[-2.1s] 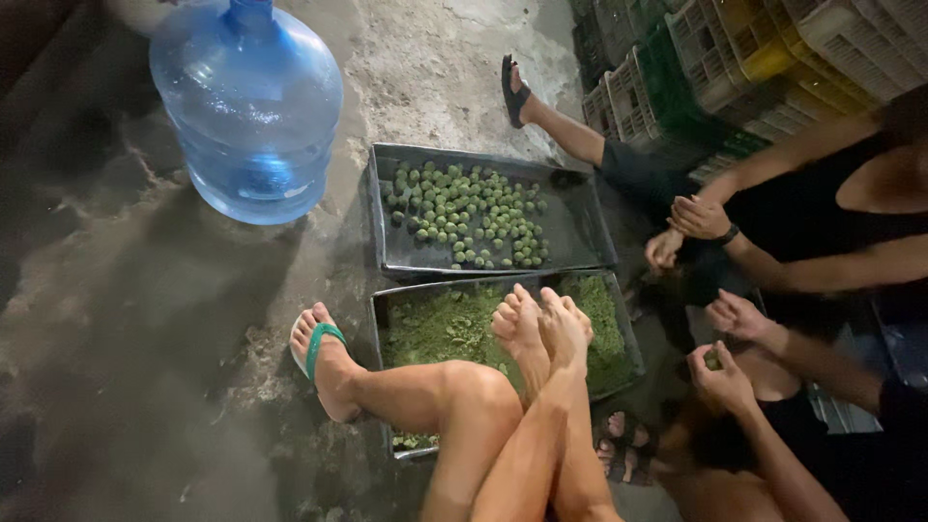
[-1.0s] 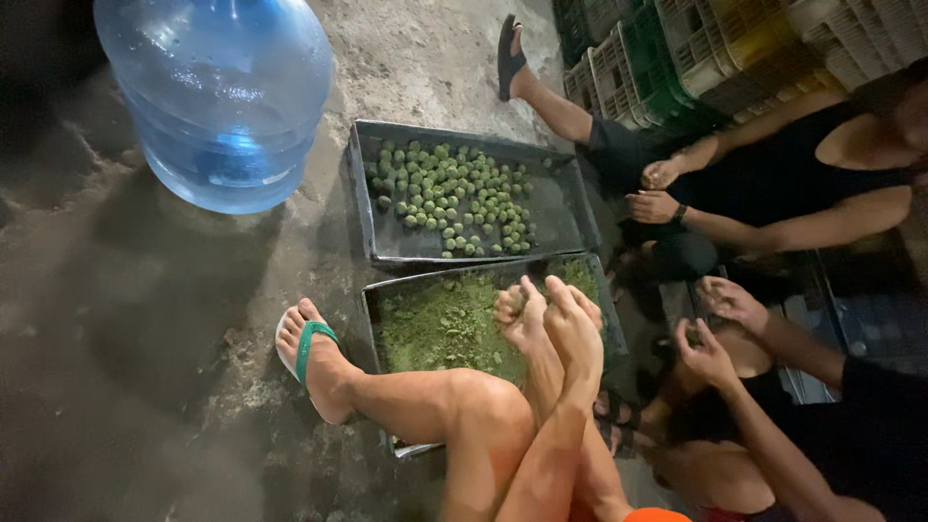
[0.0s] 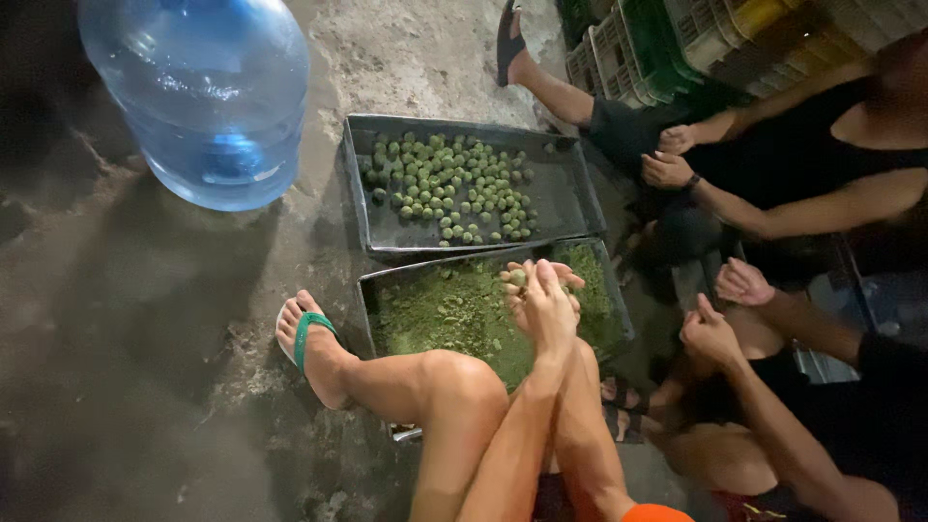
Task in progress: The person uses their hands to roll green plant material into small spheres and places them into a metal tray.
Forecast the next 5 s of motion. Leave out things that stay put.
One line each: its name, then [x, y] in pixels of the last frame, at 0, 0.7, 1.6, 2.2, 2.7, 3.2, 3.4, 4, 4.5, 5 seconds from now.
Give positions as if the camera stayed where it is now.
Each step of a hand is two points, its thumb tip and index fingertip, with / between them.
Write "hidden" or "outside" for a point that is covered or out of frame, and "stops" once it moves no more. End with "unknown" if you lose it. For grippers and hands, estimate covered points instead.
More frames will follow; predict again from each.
small green ball of plant material: [518, 277] [552, 291] [587, 296] [562, 288] [542, 281] [551, 286] [554, 292] [578, 305] stops
left hand: [541, 267]/[551, 256] [525, 268]/[552, 290] [536, 261]/[558, 279] [529, 254]/[556, 291] [529, 247]/[555, 282] [533, 254]/[555, 285] [541, 256]/[559, 291] [548, 268]/[564, 294] [520, 261]/[531, 301] [549, 270]/[558, 296]
right hand: [630, 291]/[626, 287] [566, 274]/[551, 277] [605, 275]/[586, 278] [593, 259]/[584, 286] [556, 254]/[547, 269] [566, 259]/[554, 274] [568, 266]/[557, 278] [594, 289]/[578, 288] [621, 292]/[606, 323] [598, 282]/[575, 292]

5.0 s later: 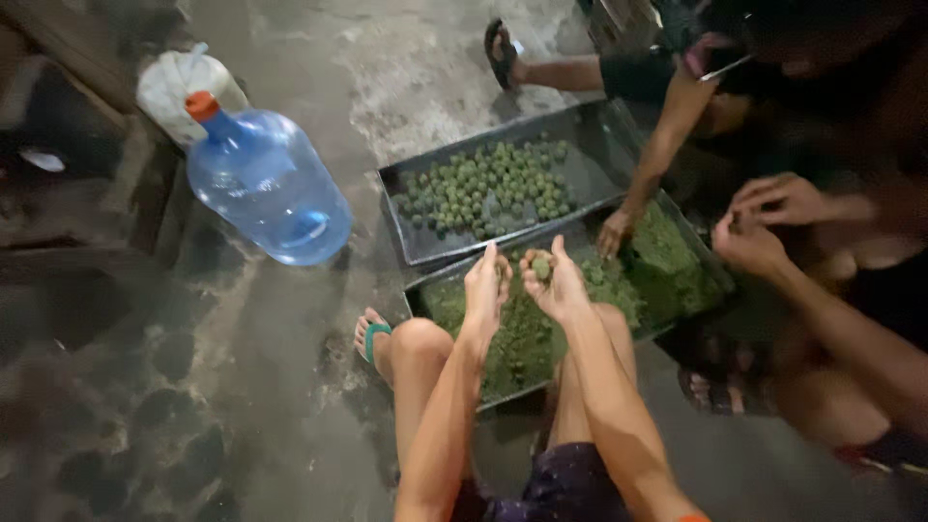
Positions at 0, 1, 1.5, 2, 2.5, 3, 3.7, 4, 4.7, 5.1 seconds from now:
small green ball of plant material: [541, 268] hidden hidden [510, 267] [502, 268] [505, 270] [510, 273] [512, 274] [518, 283] [522, 281]
small green ball of plant material: [499, 271] hidden hidden [483, 280] hidden hidden hidden [467, 277] [479, 281] [484, 283]
left hand: [489, 246]/[505, 266] [428, 260]/[451, 287] [427, 258]/[454, 285] [461, 252]/[482, 264] [454, 260]/[484, 266] [428, 258]/[458, 285] [429, 266]/[460, 285] [440, 261]/[469, 273] [465, 261]/[485, 262] [474, 263]/[482, 267]
right hand: [561, 241]/[534, 257] [530, 239]/[529, 273] [528, 237]/[528, 274] [517, 239]/[502, 256] [513, 246]/[496, 257] [528, 236]/[522, 271] [534, 234]/[534, 273] [516, 251]/[505, 259] [518, 254]/[500, 261] [527, 246]/[507, 255]

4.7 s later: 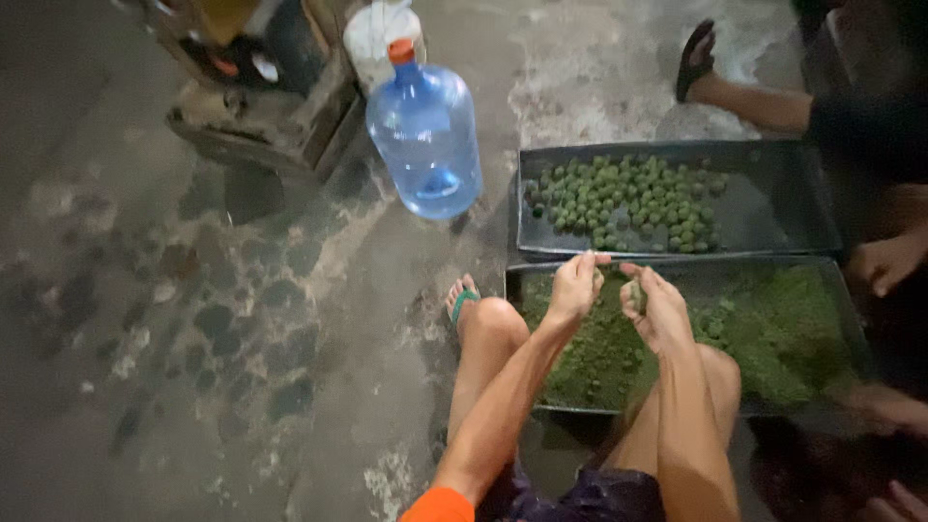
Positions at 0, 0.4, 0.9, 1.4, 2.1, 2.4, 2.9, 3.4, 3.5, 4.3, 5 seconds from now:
left hand: [589, 255]/[608, 263] [597, 260]/[603, 267] [606, 262]/[611, 257] [595, 254]/[614, 263] [587, 255]/[611, 265] [599, 251]/[618, 263] [595, 258]/[611, 257] [601, 262]/[608, 253] [605, 262]/[606, 253] [583, 244]/[597, 266] [581, 239]/[597, 262]
right hand: [647, 266]/[624, 267] [662, 261]/[635, 263] [648, 265]/[642, 260] [669, 262]/[645, 270] [646, 266]/[628, 271] [657, 261]/[636, 269] [650, 265]/[637, 262] [657, 261]/[636, 263] [659, 258]/[642, 260] [661, 257]/[636, 273] [664, 259]/[636, 272]

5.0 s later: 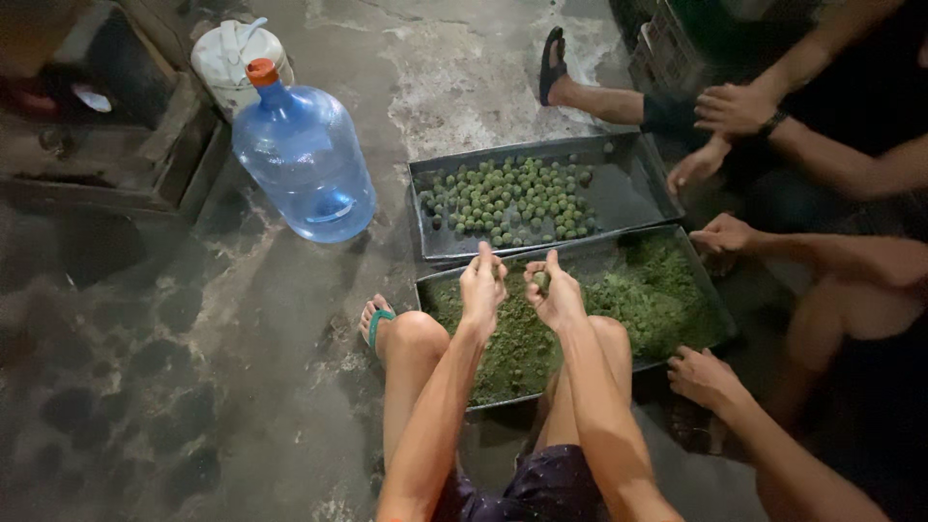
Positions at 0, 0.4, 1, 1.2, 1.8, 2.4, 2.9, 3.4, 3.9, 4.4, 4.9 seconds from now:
small green ball of plant material: [541, 278] [532, 284] [525, 290] [522, 292] [536, 283] [541, 269] [541, 268] [542, 268] [542, 268] [534, 279] [534, 278]
left hand: [481, 245]/[499, 265] [484, 251]/[505, 277] [499, 265]/[492, 275] [498, 262]/[492, 272] [485, 246]/[509, 271] [481, 251]/[497, 259] [460, 242]/[482, 267] [461, 249]/[483, 276] [478, 243]/[499, 255] [475, 250]/[497, 273] [474, 257]/[491, 285]
right hand: [556, 253]/[534, 268] [533, 259]/[520, 267] [507, 290]/[501, 280] [501, 290]/[497, 283] [539, 259]/[529, 263] [553, 250]/[538, 256] [574, 241]/[561, 273] [560, 244]/[553, 273] [557, 245]/[538, 260] [545, 258]/[531, 266] [554, 250]/[549, 288]

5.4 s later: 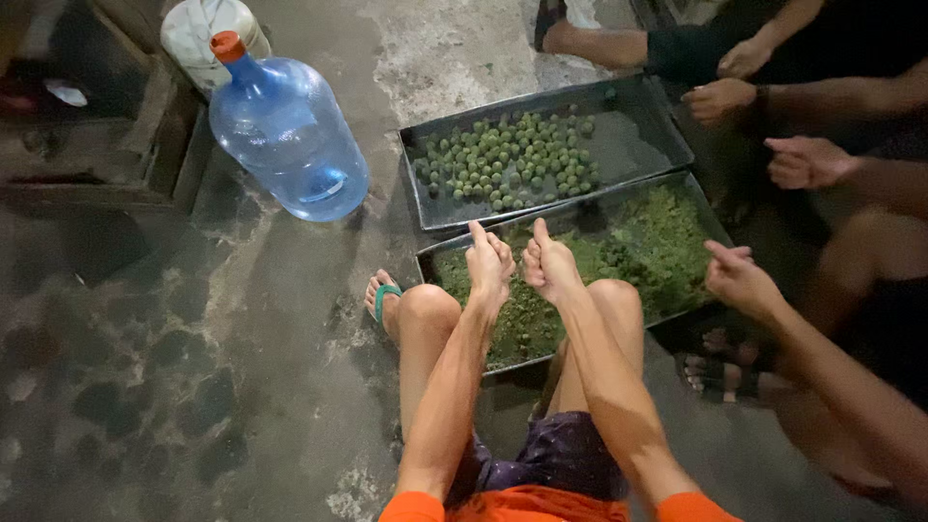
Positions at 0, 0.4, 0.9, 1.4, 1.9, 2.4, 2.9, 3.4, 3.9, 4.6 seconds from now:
left hand: [473, 224]/[498, 245] [482, 231]/[502, 243] [465, 230]/[490, 255] [457, 231]/[483, 257] [462, 226]/[491, 246] [473, 230]/[499, 247] [469, 229]/[487, 255] [471, 227]/[495, 250] [476, 227]/[497, 249] [476, 227]/[492, 254]
right hand: [542, 220]/[539, 255] [542, 218]/[523, 235] [533, 230]/[520, 242] [550, 219]/[543, 255] [546, 217]/[539, 250] [543, 222]/[525, 243] [539, 230]/[526, 235] [545, 222]/[533, 245] stops

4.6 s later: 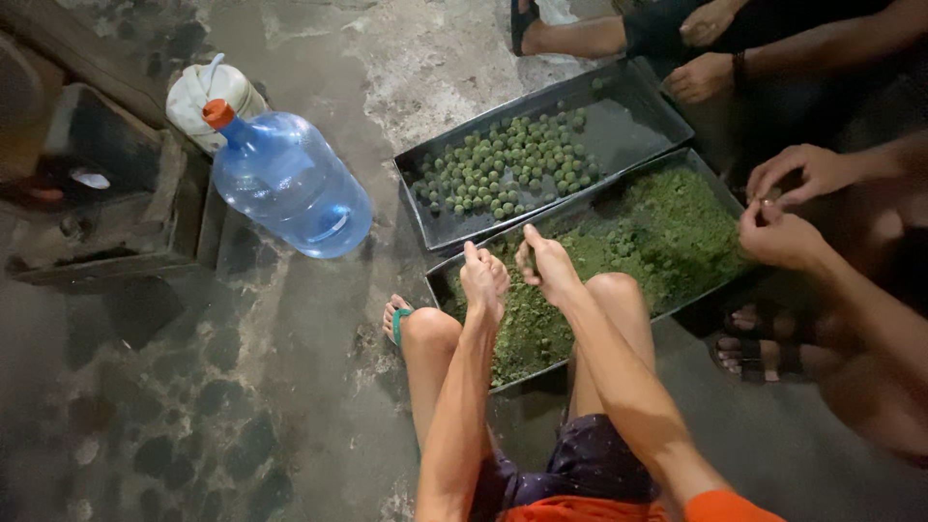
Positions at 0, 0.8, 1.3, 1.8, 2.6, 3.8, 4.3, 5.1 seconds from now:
small green ball of plant material: [531, 257] [533, 255] [529, 259] [525, 256] [518, 252] [517, 269] [519, 262] [511, 252]
left hand: [465, 242]/[484, 266] [478, 239]/[497, 247] [460, 241]/[482, 264] [457, 244]/[480, 266] [477, 242]/[492, 241] [458, 255]/[486, 273] [452, 248]/[483, 270] [453, 246]/[482, 260]
right hand: [530, 227]/[525, 253] [538, 226]/[523, 244] [531, 231]/[520, 246] [529, 225]/[532, 261] [525, 228]/[512, 244] [524, 252]/[510, 254] [518, 234]/[519, 258] [518, 229]/[504, 246]

